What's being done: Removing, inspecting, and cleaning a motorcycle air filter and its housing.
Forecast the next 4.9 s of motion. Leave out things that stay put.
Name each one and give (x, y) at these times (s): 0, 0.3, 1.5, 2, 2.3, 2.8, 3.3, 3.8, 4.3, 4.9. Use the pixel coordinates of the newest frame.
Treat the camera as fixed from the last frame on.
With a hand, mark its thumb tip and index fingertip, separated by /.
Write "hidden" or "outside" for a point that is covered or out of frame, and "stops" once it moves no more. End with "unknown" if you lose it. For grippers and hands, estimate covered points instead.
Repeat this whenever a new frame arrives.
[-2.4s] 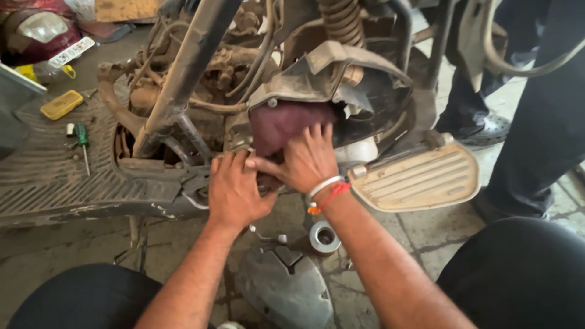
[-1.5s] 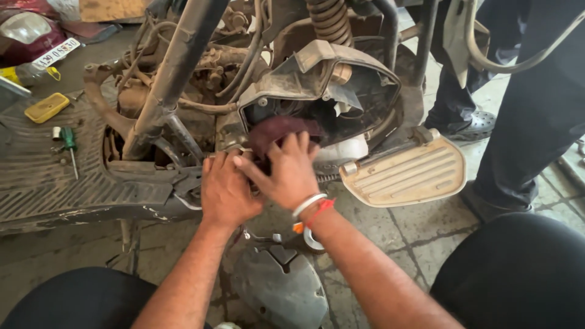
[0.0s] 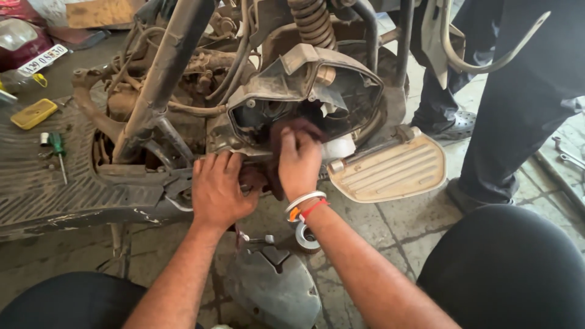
maroon cleaning cloth: (285, 139) (260, 135) (311, 133) (253, 175) (257, 173) (293, 168) (309, 155) (309, 164) (325, 146) (338, 134)
right hand: (279, 131)/(279, 135) (228, 158)/(250, 137) (289, 145)/(300, 136) (273, 181)/(278, 178) (279, 171)/(290, 155) (299, 169)/(312, 140) (315, 149)/(345, 107) (329, 141)/(349, 133) (369, 110)/(372, 96) (409, 89)/(388, 77)

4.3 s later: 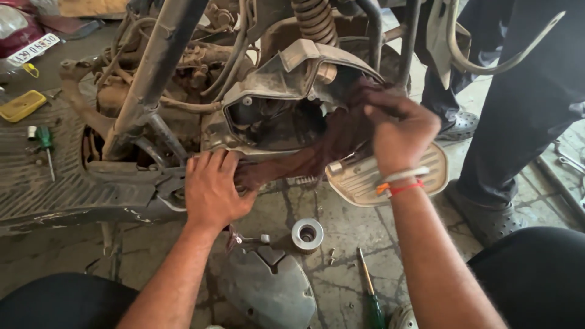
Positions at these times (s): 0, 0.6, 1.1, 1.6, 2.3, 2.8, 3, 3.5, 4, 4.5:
maroon cleaning cloth: (324, 146) (338, 134) (294, 172) (282, 176) (291, 171) (291, 174) (292, 176) (297, 176) (306, 171) (287, 179)
right hand: (371, 111)/(374, 96) (413, 89)/(392, 77) (322, 118)/(333, 88) (317, 120)/(316, 107) (286, 94)/(326, 78) (277, 78)/(316, 80) (290, 101)/(324, 79) (339, 130)/(339, 123) (371, 88)/(371, 82) (289, 124)/(315, 90)

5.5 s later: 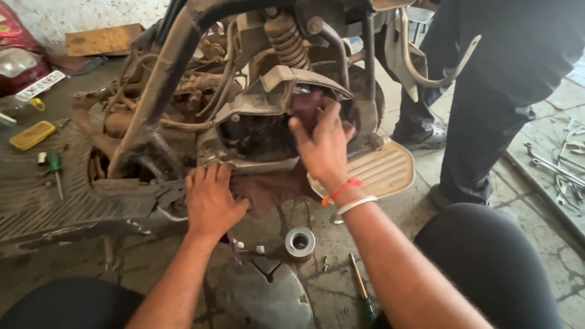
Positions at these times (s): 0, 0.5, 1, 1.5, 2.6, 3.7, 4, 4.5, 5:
maroon cleaning cloth: (279, 183) (274, 186) (263, 188) (306, 160) (283, 181) (282, 176) (284, 178) (282, 178) (317, 136)
left hand: (246, 201)/(227, 169) (245, 200)/(225, 166) (245, 202)/(226, 170) (248, 200)/(228, 168) (244, 200)/(229, 166) (242, 196)/(229, 169) (244, 198)/(231, 168) (243, 198)/(229, 165) (246, 204)/(238, 160)
right hand: (295, 119)/(322, 99) (299, 126)/(304, 107) (287, 125)/(284, 100) (383, 112)/(398, 106) (312, 156)/(338, 114) (317, 127)/(330, 98) (324, 142)/(334, 112) (325, 133)/(333, 129) (366, 77)/(353, 78)

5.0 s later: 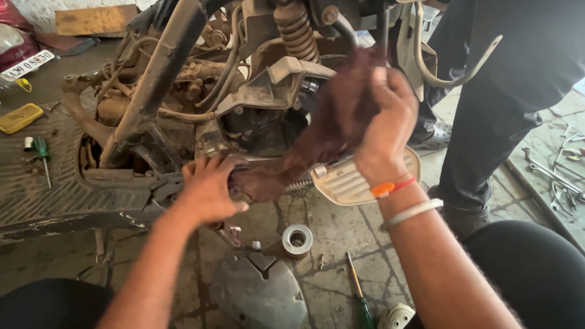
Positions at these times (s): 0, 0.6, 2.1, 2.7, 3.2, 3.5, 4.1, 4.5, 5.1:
maroon cleaning cloth: (322, 133) (282, 173) (271, 176) (260, 162) (253, 174) (249, 177) (255, 150) (247, 136) (238, 138)
left hand: (243, 201)/(237, 154) (244, 143)/(262, 136) (273, 190)/(260, 187) (245, 186)/(225, 176) (259, 195)/(231, 154) (261, 195)/(233, 163) (261, 194)/(235, 163) (254, 192)/(236, 162) (256, 192)/(235, 163)
right hand: (377, 73)/(364, 73) (309, 112)/(286, 120) (278, 171)/(282, 158) (263, 186)/(265, 174) (265, 162)/(280, 136) (253, 154)/(272, 131) (265, 162)/(257, 135) (245, 161)/(235, 130) (231, 160)/(234, 138)

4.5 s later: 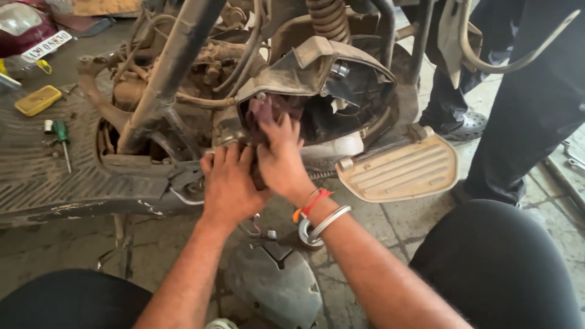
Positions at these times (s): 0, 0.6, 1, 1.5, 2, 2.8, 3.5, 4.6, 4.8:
maroon cleaning cloth: (267, 123) (258, 126) (265, 129) (278, 150) (279, 142) (272, 164) (276, 162) (272, 167) (272, 165)
left hand: (273, 183)/(254, 150) (275, 183)/(254, 151) (272, 184)/(254, 145) (282, 184)/(254, 152) (278, 185)/(254, 149) (283, 196)/(256, 152) stops
right hand: (264, 150)/(255, 117) (250, 149)/(253, 125) (252, 145)/(266, 136) (305, 102)/(307, 98) (315, 124)/(300, 124) (270, 117)/(294, 93) (285, 118)/(298, 113) (276, 119)/(304, 98) (282, 115)/(309, 89)

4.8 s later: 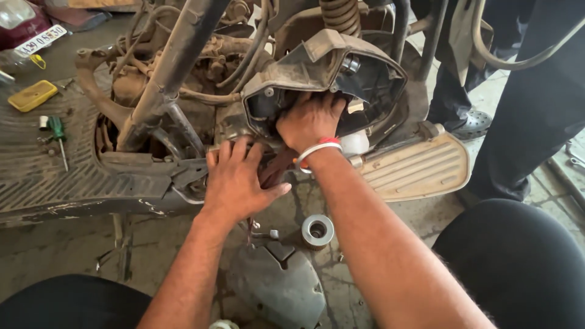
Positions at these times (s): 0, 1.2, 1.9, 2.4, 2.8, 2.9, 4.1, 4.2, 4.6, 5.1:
maroon cleaning cloth: (277, 164) (282, 160) (285, 156) (279, 163) (298, 123) (296, 122) (288, 141) (284, 145) (282, 110) (285, 122)
left hand: (287, 193)/(261, 150) (277, 193)/(261, 150) (273, 193)/(263, 149) stops
right hand: (287, 113)/(315, 87) (288, 107)/(312, 97) (299, 137)/(311, 112) (287, 119)/(309, 93) (274, 132)/(294, 113) (274, 136)/(291, 121) (309, 91)/(305, 97) (291, 97)/(288, 94) (276, 119)/(292, 81) (301, 112)/(307, 88)

